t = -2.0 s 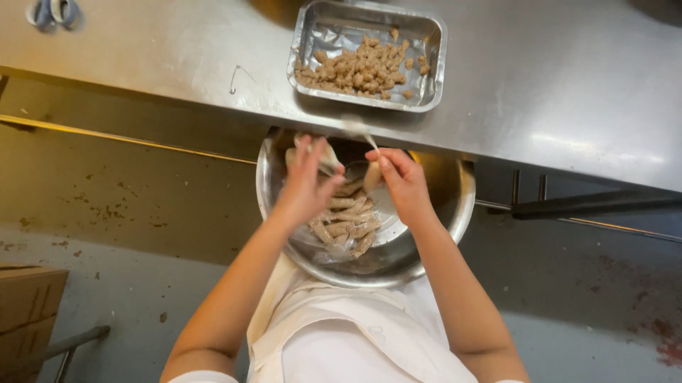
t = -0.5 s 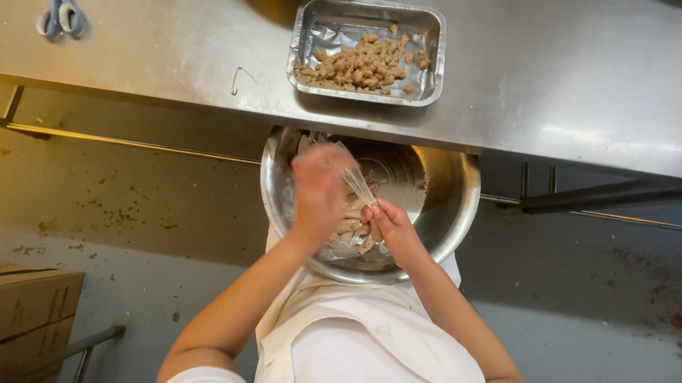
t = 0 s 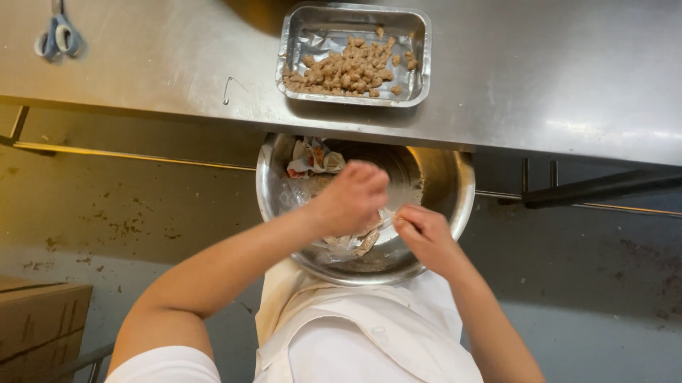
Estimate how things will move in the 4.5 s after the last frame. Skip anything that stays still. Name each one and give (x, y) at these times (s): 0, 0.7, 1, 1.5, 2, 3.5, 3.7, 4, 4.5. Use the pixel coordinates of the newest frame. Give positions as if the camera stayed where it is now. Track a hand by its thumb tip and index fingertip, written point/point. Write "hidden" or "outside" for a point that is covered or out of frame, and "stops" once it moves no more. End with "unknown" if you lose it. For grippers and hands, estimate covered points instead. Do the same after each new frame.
white floral cloth: (313, 159) (313, 159) (313, 159) (313, 159) (313, 159) (322, 169) (316, 170) stops
small sausage in clear casing: (384, 220) (363, 214) (343, 220) (359, 225) (359, 226) (368, 188) hidden hidden hidden
left hand: (375, 200)/(370, 198) (365, 201)/(375, 203) (336, 189)/(344, 201) (359, 221)/(359, 219) (360, 220)/(362, 218) (332, 164)/(328, 132) (317, 198)/(330, 180) (281, 93)/(271, 41) (363, 169)/(374, 180)
right hand: (396, 221)/(399, 234) (363, 203)/(363, 205) (356, 205)/(354, 203) (367, 219)/(365, 213) (362, 223)/(362, 215) (376, 169)/(365, 170) (349, 213)/(341, 207) (334, 227)/(336, 222) (370, 199)/(360, 195)

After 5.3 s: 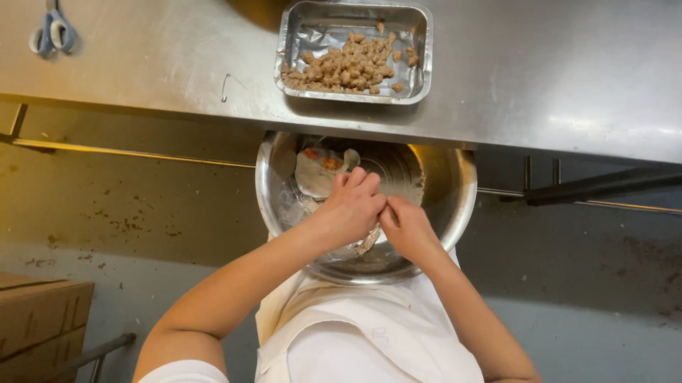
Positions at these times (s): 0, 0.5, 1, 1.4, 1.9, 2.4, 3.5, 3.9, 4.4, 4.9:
small sausage in clear casing: (376, 221) (445, 227) (350, 186) (356, 202) (356, 210) (368, 196) (349, 205) (344, 199) hidden hidden
left hand: (377, 209)/(371, 209) (301, 87)/(320, 82) (363, 203)/(371, 215) (359, 191)/(361, 182) (357, 209)/(354, 204) (377, 188)/(377, 184) (323, 152)/(329, 158) (337, 208)/(342, 188) (359, 232)/(361, 220) (360, 164)/(376, 176)
right hand: (386, 211)/(385, 219) (447, 208)/(433, 219) (361, 186)/(358, 186) (366, 197)/(366, 191) (362, 206)/(368, 198) (382, 186)/(371, 184) (348, 201)/(345, 212) (354, 204)/(349, 202) (380, 191)/(379, 193) (369, 193)/(359, 188)

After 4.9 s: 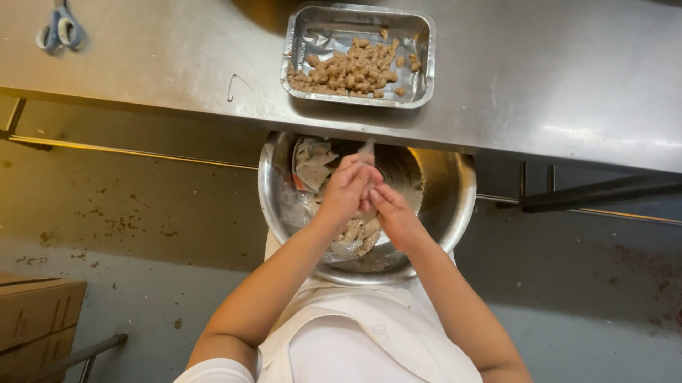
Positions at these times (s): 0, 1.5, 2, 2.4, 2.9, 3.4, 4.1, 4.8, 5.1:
small sausage in clear casing: (369, 209) (426, 218) (360, 202) (359, 215) (359, 192) (361, 200) (377, 205) (359, 207) (360, 207)
left hand: (365, 165)/(380, 177) (318, 128)/(331, 100) (346, 181)/(355, 191) (256, 97)/(253, 84) (283, 132)/(288, 127) (307, 123)/(309, 115) (304, 174)/(303, 168) (336, 187)/(351, 185) (343, 187)/(355, 185)
right hand: (372, 193)/(362, 188) (418, 206)/(412, 212) (370, 186)/(367, 187) (377, 202)/(376, 204) (381, 178)/(377, 181) (381, 184)/(377, 187) (397, 193)/(393, 195) (381, 193)/(377, 196) (380, 192)/(375, 195)

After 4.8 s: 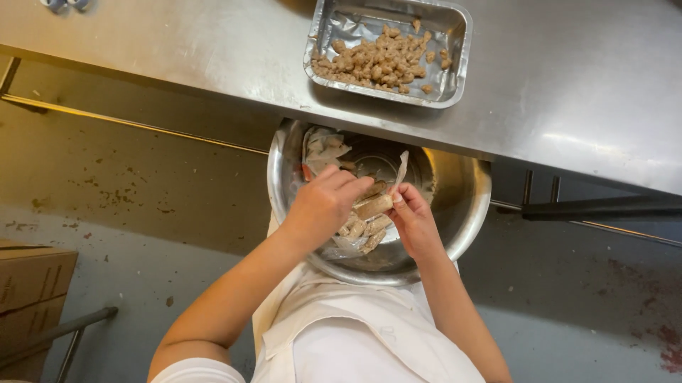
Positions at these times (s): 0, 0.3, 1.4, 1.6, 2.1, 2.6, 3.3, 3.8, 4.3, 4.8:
white floral cloth: (321, 151) (321, 151) (321, 151) (321, 151) (321, 151) (331, 148) (335, 189) (351, 185) stops
small sausage in clear casing: (374, 206) (377, 207) (372, 222) (372, 225) (371, 223) (382, 217) (386, 183) hidden hidden hidden
left hand: (353, 184)/(370, 184) (363, 186)/(375, 185) (373, 214)/(372, 215) (368, 213)/(365, 217) (368, 219)/(366, 217) (335, 179)/(333, 172) (384, 184)/(370, 146) (366, 85)/(360, 5) (388, 167)/(399, 176) (386, 203)/(407, 189)
right hand: (396, 194)/(391, 195) (397, 193)/(391, 195) (377, 215)/(374, 212) (380, 217)/(384, 207) (377, 222)/(371, 214) (388, 200)/(379, 198) (399, 170)/(386, 164) (411, 211)/(411, 218) (391, 192)/(381, 182) (388, 202)/(381, 215)

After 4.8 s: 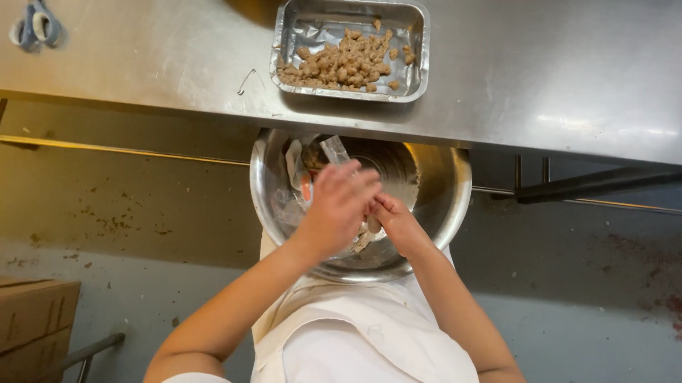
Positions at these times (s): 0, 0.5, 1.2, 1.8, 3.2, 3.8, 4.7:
white floral cloth: (300, 178) (300, 178) (300, 178) (300, 178) (353, 201) (303, 183) (303, 183)
small sausage in clear casing: (373, 220) (389, 210) (376, 208) (370, 212) (372, 209) (353, 203) hidden
left hand: (364, 202)/(382, 186) (379, 197)/(380, 191) (377, 201)/(386, 209) (371, 210)/(370, 201) (368, 212)/(362, 192) (360, 215)/(351, 179) (359, 157)/(368, 174)
right hand: (371, 201)/(365, 214) (410, 217)/(403, 226) (378, 195)/(382, 203) (375, 206)/(373, 203) (374, 207)/(368, 208) (365, 194)/(355, 187) (373, 194)/(367, 198)

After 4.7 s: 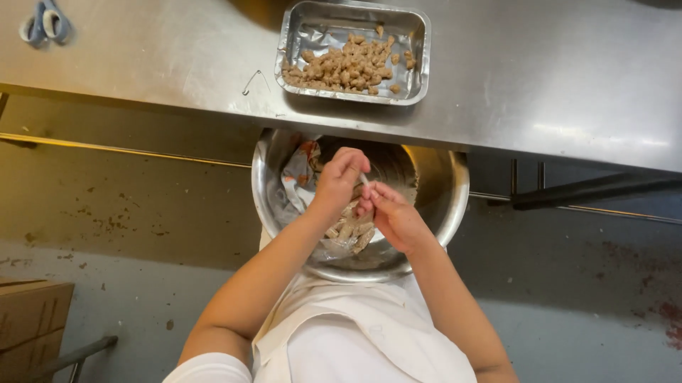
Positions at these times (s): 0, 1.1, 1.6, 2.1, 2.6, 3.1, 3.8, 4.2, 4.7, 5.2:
open safety pin: (255, 82) (255, 82) (255, 82) (255, 82) (261, 92) (267, 101) (252, 86) (244, 78) stops
small sausage in clear casing: (364, 213) (380, 222) (436, 210) (364, 208) (337, 219) (367, 190) (365, 190) (379, 198) (362, 222) (357, 230)
left hand: (358, 155)/(367, 171) (380, 216)/(374, 215) (354, 144)/(364, 108) (349, 173)/(356, 191) (270, 80)/(257, 75) (284, 121)/(286, 117) (349, 153)/(349, 150) (327, 147)/(329, 146) (360, 220)/(358, 220) (354, 225)/(353, 223)
right hand: (372, 192)/(366, 196) (392, 218)/(390, 228) (431, 202)/(430, 205) (371, 184)/(368, 190) (349, 210)/(350, 208) (392, 176)/(387, 179) (393, 182)/(389, 183) (383, 190)/(382, 189) (367, 216)/(370, 209) (364, 227)/(356, 221)

